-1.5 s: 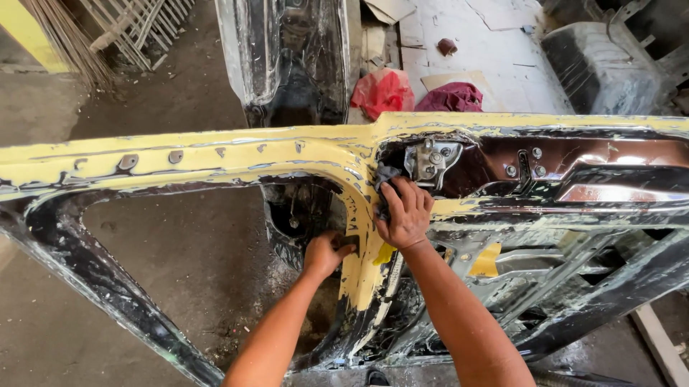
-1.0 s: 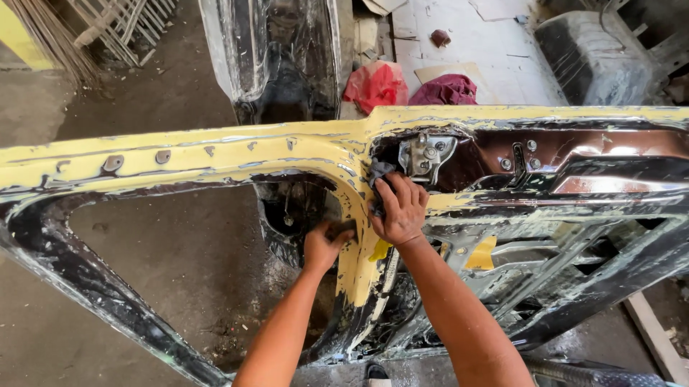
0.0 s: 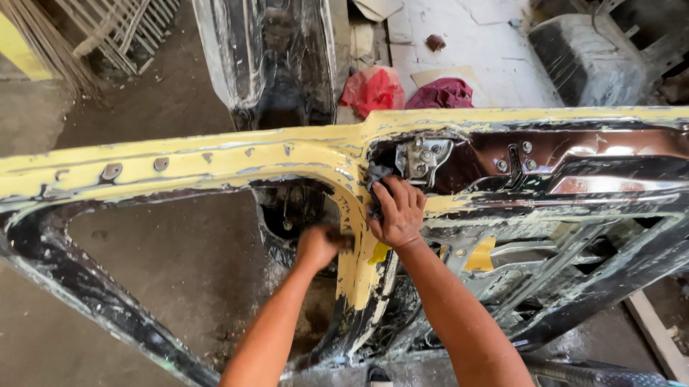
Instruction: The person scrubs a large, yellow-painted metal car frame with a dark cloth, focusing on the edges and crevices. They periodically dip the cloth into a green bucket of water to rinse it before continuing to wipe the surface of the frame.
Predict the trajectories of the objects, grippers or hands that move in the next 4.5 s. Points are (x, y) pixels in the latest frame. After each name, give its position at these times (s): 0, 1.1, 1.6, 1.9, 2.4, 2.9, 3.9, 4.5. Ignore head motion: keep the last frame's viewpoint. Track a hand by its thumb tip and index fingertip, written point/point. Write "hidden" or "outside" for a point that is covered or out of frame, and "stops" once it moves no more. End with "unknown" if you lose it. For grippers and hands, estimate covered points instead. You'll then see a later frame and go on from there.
small grey sandpaper piece: (337, 238) (343, 225) (328, 195) (344, 248) (340, 236) (325, 195) (340, 267) (341, 258)
left hand: (350, 243)/(338, 230) (353, 228)/(351, 223) (347, 196)/(339, 194) (350, 250)/(342, 241) (352, 239)/(344, 234) (341, 197)/(336, 197) (346, 268)/(332, 257) (352, 260)/(339, 252)

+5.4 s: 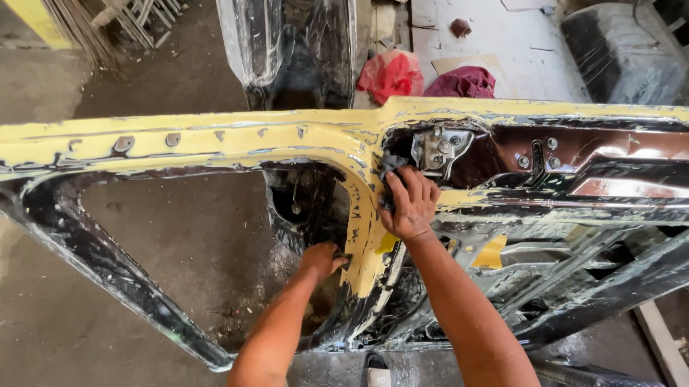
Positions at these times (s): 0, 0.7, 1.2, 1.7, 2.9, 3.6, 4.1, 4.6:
small grey sandpaper piece: (341, 258) (345, 249) (319, 177) (348, 256) (346, 214) (342, 203) (348, 231) (345, 247)
left hand: (347, 260)/(336, 249) (355, 248)/(345, 244) (335, 175)/(333, 180) (355, 257)/(347, 247) (356, 212)/(353, 210) (359, 204)/(348, 204) (362, 236)/(346, 224) (356, 248)/(345, 248)

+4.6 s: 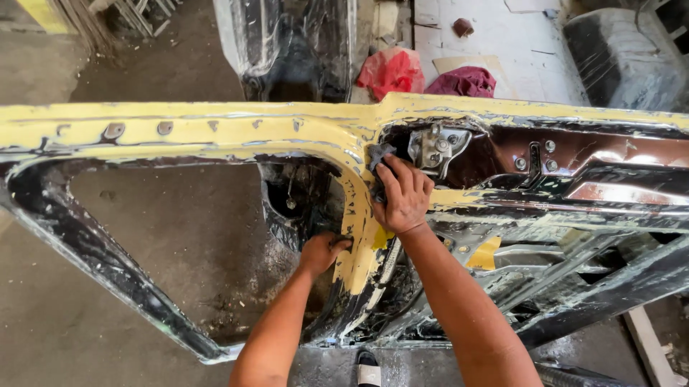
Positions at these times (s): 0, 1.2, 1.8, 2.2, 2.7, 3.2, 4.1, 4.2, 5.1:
small grey sandpaper piece: (339, 241) (341, 191) (344, 196) (340, 252) (338, 207) (346, 198) (350, 226) (345, 227) (341, 249)
left hand: (350, 243)/(339, 242) (354, 199)/(349, 189) (359, 209)/(344, 201) (346, 259)/(338, 248) (353, 212)/(347, 206) (356, 206)/(343, 197) (357, 232)/(354, 226) (353, 230)/(349, 223) (350, 250)/(338, 245)

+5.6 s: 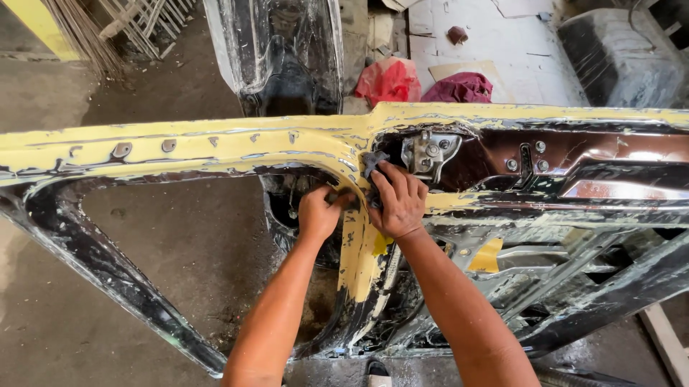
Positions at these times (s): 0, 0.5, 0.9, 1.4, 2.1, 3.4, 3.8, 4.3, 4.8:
dark grey and yellow cloth: (374, 177) (372, 180) (374, 179) (372, 181) (375, 181) (374, 183) (375, 184) (352, 206) (356, 282)
small grey sandpaper piece: (338, 195) (313, 178) (326, 187) (317, 179) (342, 207) (348, 220) (342, 199) (328, 243) (320, 261)
left hand: (353, 195)/(344, 193) (330, 178)/(330, 179) (337, 184)/(337, 186) (330, 176)/(332, 178) (351, 204)/(347, 203) (356, 222)/(351, 218) (353, 201)/(344, 204) (334, 243)/(332, 246) (318, 256)/(318, 259)
right hand: (371, 204)/(374, 172) (369, 201)/(374, 172) (370, 204)/(375, 173) (370, 205)/(374, 174) (370, 205)/(376, 174) (369, 205)/(376, 175) (371, 206)/(377, 176) (344, 219)/(331, 204) (359, 283)/(352, 272)

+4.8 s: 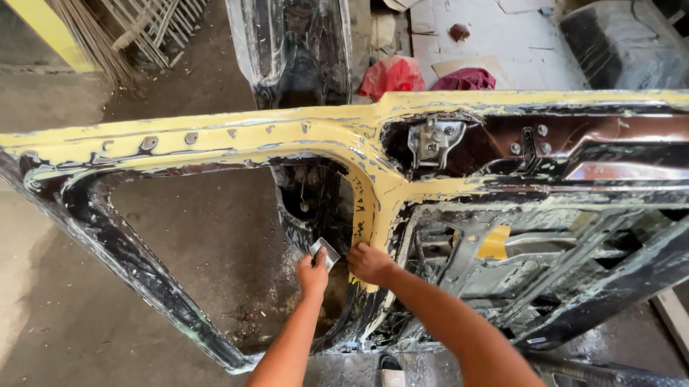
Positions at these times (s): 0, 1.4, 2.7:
dark grey and yellow cloth: (361, 272) (585, 308) outside
small grey sandpaper piece: (325, 254) (547, 297) outside
left hand: (324, 248)/(323, 252) (561, 305)/(557, 296) outside
right hand: (364, 273)/(357, 263) (583, 313)/(589, 303) outside

